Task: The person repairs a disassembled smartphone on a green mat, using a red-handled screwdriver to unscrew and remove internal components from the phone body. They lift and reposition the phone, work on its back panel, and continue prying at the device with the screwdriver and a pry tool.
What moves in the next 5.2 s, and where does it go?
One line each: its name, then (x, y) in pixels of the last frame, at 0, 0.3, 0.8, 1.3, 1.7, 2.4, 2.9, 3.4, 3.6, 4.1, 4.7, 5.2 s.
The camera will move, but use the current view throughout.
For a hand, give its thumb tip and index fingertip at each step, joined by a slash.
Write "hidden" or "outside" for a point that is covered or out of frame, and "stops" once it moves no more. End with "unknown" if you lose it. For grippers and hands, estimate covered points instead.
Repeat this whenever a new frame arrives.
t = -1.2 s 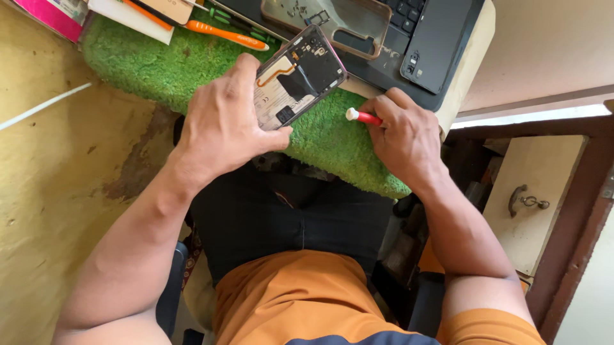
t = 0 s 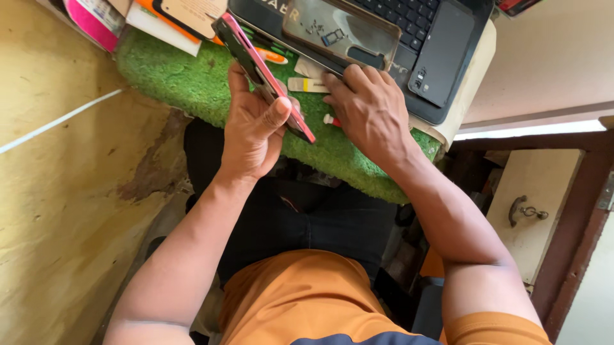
red-edged smartphone: (266, 79) (272, 86) (278, 92) (310, 130) (330, 139) (299, 129) (301, 132) stops
flat pry blade with white and yellow sleeve: (308, 85) (331, 81) (382, 71) (391, 104) (424, 93) (416, 147) (410, 139) (403, 136) (401, 138) (389, 137) stops
left hand: (285, 103)/(261, 60) (286, 102)/(261, 61) (299, 109)/(271, 69) (292, 123)/(331, 102) (288, 126)/(333, 133) (313, 135)/(304, 111) (317, 140)/(309, 120) (320, 142)/(321, 126) (324, 142)/(325, 126) (325, 145)/(322, 132) (323, 145)/(316, 123) (324, 144)/(316, 121)
right hand: (327, 100)/(330, 77) (331, 86)/(338, 82) (377, 97)/(375, 93) (357, 118)/(349, 110) (380, 114)/(383, 113) (430, 137)/(399, 120) (431, 129)/(390, 123) (432, 124)/(398, 116) (422, 131)/(392, 115) (408, 140)/(383, 115) stops

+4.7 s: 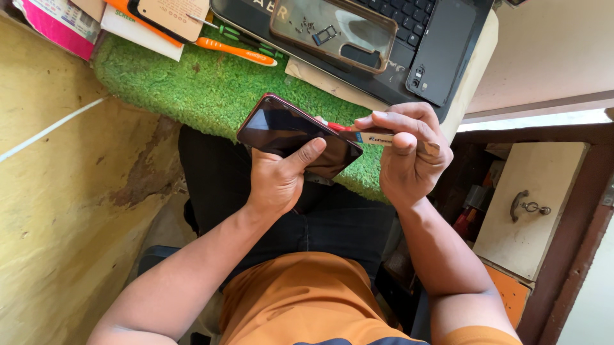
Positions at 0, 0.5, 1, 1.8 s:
right hand: (406, 142)/(381, 117) (406, 142)/(380, 118) (389, 158)/(374, 126) (364, 143)/(372, 132)

